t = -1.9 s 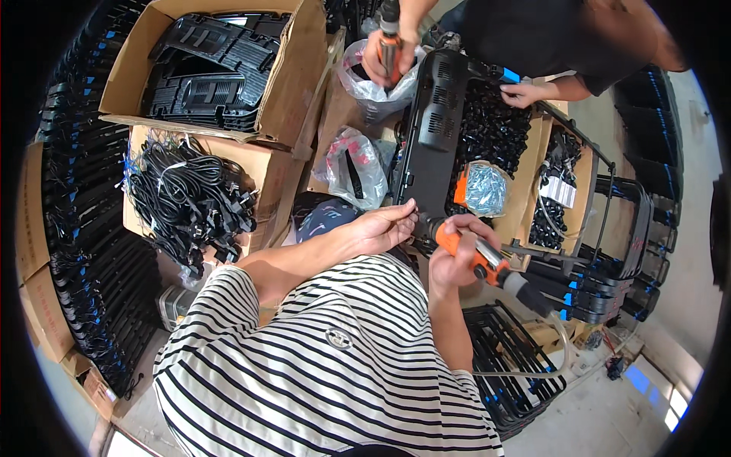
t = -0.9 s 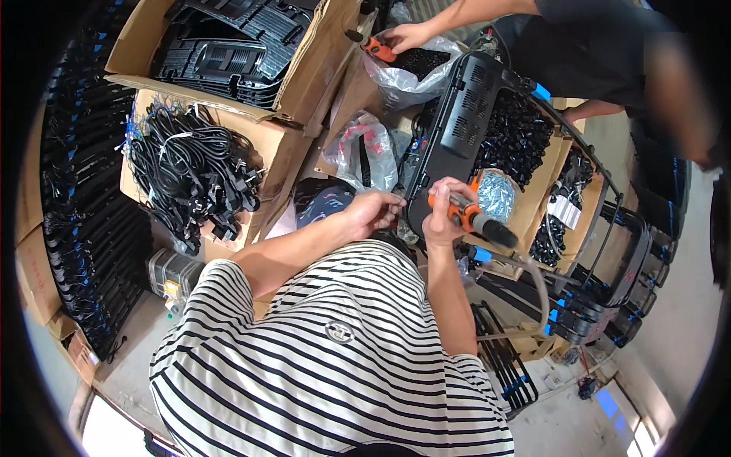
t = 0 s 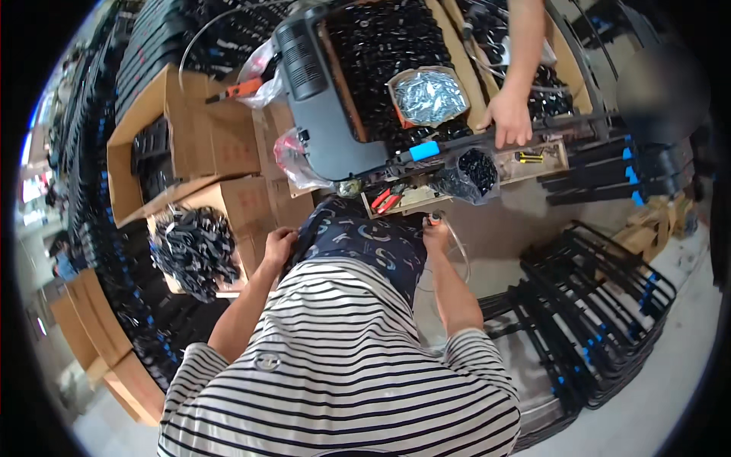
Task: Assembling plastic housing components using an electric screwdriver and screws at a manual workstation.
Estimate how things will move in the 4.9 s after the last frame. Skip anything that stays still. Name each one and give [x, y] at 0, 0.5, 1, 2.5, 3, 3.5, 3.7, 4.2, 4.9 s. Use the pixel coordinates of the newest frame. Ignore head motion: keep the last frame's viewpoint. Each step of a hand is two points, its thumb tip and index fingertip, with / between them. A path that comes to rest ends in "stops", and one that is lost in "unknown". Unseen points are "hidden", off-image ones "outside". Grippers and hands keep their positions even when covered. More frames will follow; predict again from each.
black tubular metal frame with blue tape: hidden [509, 372] [524, 404] [442, 77] [427, 53] [444, 54] stops
bundled black power cord: hidden hidden hidden hidden hidden hidden hidden [180, 230] [179, 259]
left hand: [294, 233]/[297, 233] [262, 226]/[267, 224] [336, 201]/[335, 201] [205, 195]/[197, 200] [291, 126]/[290, 130] [291, 139]/[285, 130] [244, 182]/[242, 172] [174, 231]/[167, 237] [164, 253]/[165, 254]
right hand: [425, 213]/[431, 210] [413, 217]/[418, 215] [499, 431]/[498, 443] [425, 234]/[414, 231] [471, 157]/[465, 152] [408, 235]/[408, 231] [389, 252]/[390, 247] [392, 211]/[391, 201] [275, 206]/[274, 192]

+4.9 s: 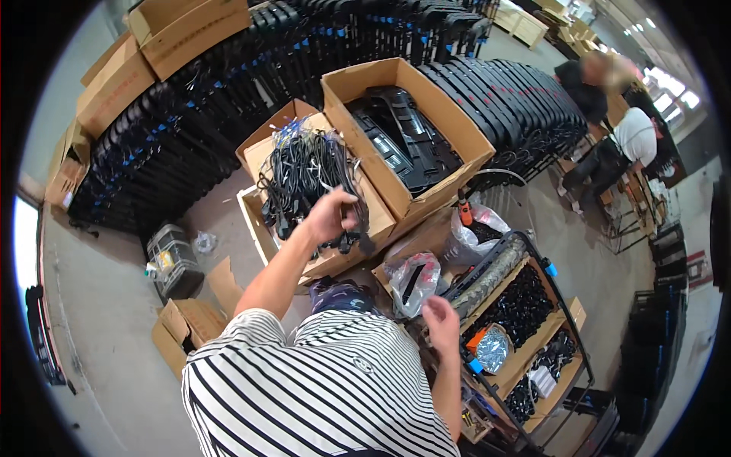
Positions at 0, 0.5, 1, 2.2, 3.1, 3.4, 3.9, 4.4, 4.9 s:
bundled black power cord: [352, 217] [374, 244] [438, 260] [458, 381] [452, 420] [432, 425] [445, 438] [446, 415] [418, 341]
left hand: [353, 194]/[353, 197] [373, 215]/[375, 220] [432, 269]/[426, 277] [456, 376]/[453, 367] [476, 438]/[489, 439] [470, 448]/[478, 442] [460, 450]/[469, 447] [442, 424]/[451, 422] [426, 341]/[426, 336]
right hand: [426, 307]/[430, 299] [459, 263]/[449, 259] [488, 268]/[476, 257] [541, 426]/[538, 420] [482, 445]/[460, 439] [469, 453]/[459, 445] [458, 451]/[445, 447] [439, 422]/[431, 419] [423, 345]/[415, 346]

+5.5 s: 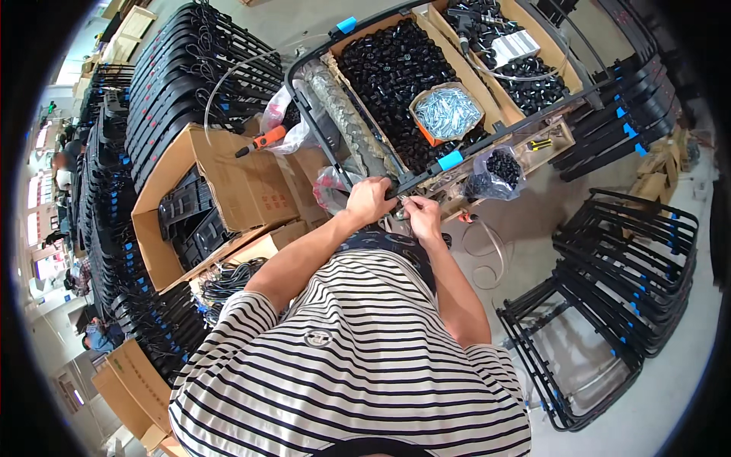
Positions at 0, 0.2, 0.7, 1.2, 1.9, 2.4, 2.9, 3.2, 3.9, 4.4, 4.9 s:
bundled black power cord: [395, 217] [400, 219] [401, 220] [400, 220] [403, 221] [407, 222] [402, 222] [402, 221] [404, 224] [407, 224] [414, 219]
left hand: [393, 201]/[386, 191] [398, 205]/[390, 195] [399, 208]/[395, 194] [398, 206]/[397, 192] [393, 198]/[400, 191] [394, 198]/[403, 194] [396, 197]/[403, 191] [397, 196]/[404, 190] [403, 194]/[405, 193] [402, 194]/[403, 192] [351, 123]/[352, 125]
right hand: [406, 200]/[404, 207] [410, 204]/[406, 211] [406, 203]/[402, 211] [406, 203]/[404, 212] [409, 205]/[407, 206] [412, 209]/[409, 208] [413, 206]/[423, 209] [413, 206]/[422, 209] [414, 210]/[422, 208] [415, 215]/[427, 216] [432, 241]/[433, 232]

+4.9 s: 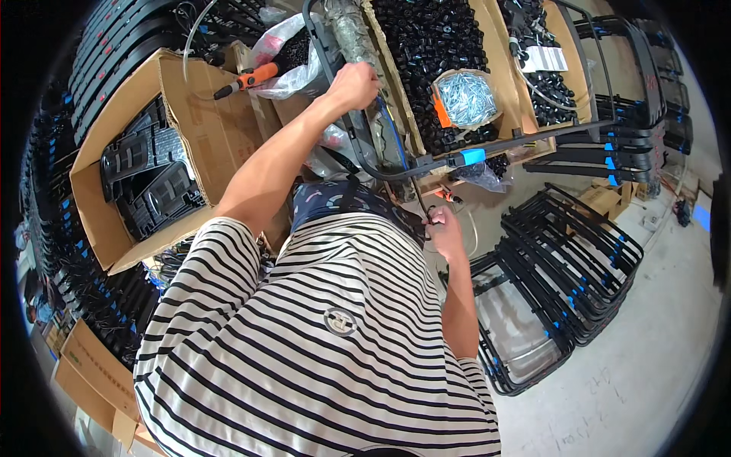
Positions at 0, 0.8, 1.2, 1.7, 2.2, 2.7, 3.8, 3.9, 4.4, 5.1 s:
bundled black power cord: [420, 203] [415, 189] [403, 187] [401, 182] [403, 185] [404, 191] [414, 212] stops
small black plastic cord clip: hidden hidden hidden hidden hidden hidden hidden hidden [493, 165] [424, 200]
left hand: [375, 83]/[372, 84] [360, 68]/[351, 68] [385, 122]/[373, 106] [376, 147]/[366, 143] [392, 170]/[399, 177] [406, 181]/[405, 181] [419, 202]/[421, 202] stops
right hand: [428, 224]/[430, 215] [413, 204]/[418, 204] [407, 180]/[407, 185] [409, 173]/[404, 176] [411, 175]/[408, 173] [441, 165]/[446, 159] [480, 157]/[483, 153] [486, 156]/[488, 152] [496, 160]/[495, 162] [426, 205]/[424, 197]

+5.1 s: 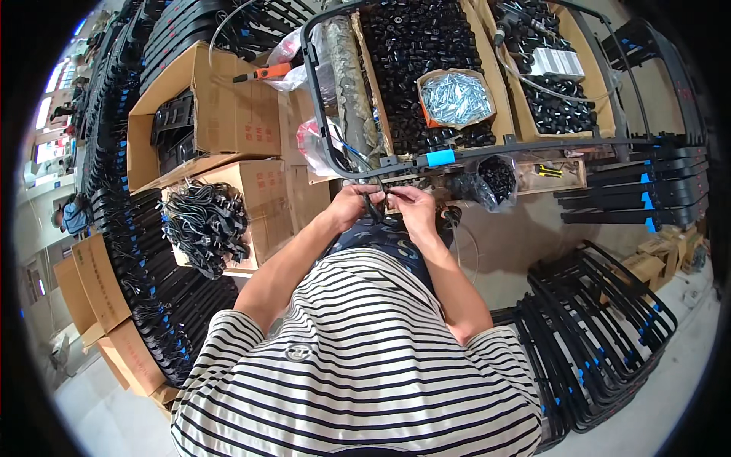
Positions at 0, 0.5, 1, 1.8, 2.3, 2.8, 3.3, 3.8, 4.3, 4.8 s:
small black plastic cord clip: [388, 193] [384, 197] [377, 193] [384, 197] [382, 198] [386, 198] [374, 196] [378, 197] stops
red-handled pliers: [403, 194] [403, 194] [403, 194] [403, 194] [403, 194] [403, 194] [395, 198] [417, 201] [406, 226] [407, 215]
right hand: [388, 199]/[390, 191] [386, 204]/[387, 194] [383, 205]/[384, 196] [381, 205]/[382, 196] [381, 205]/[383, 196] [384, 205]/[386, 197] [396, 197]/[399, 200] [407, 202]/[408, 204] [412, 245]/[415, 234] [416, 233]/[424, 217]

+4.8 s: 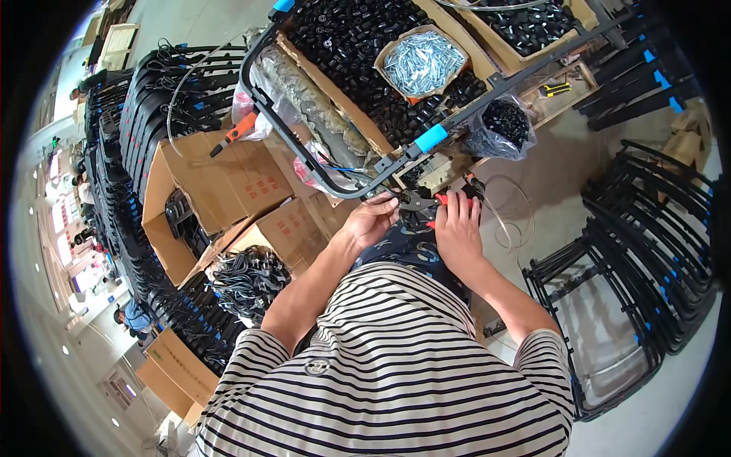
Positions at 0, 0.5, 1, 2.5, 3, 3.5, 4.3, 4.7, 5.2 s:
bundled black power cord: [397, 213] [395, 220] [382, 219] [382, 219] [382, 219] [382, 219] hidden hidden hidden
red-handled pliers: [428, 208] [425, 224] [411, 211] [418, 197] [416, 203] [415, 203] [462, 178] [461, 181] [475, 187]
black plastic housing cover: [177, 209] [177, 209] [177, 209] [177, 209] [177, 209] [177, 209] [177, 209] [180, 212] [181, 224]
left hand: [393, 199]/[397, 192] [393, 199]/[399, 192] [373, 191]/[365, 178] [382, 189]/[367, 176] [385, 190]/[367, 183] [383, 189]/[369, 184] [330, 170]/[324, 152] [187, 217]/[188, 219] [166, 224]/[172, 231]
right hand: [446, 222]/[447, 203] [446, 248]/[448, 207] [432, 233]/[432, 197] [433, 211]/[418, 199] [432, 223]/[415, 215] [429, 217]/[417, 210] [433, 187]/[438, 172] [468, 176]/[472, 179] [492, 194]/[479, 186]

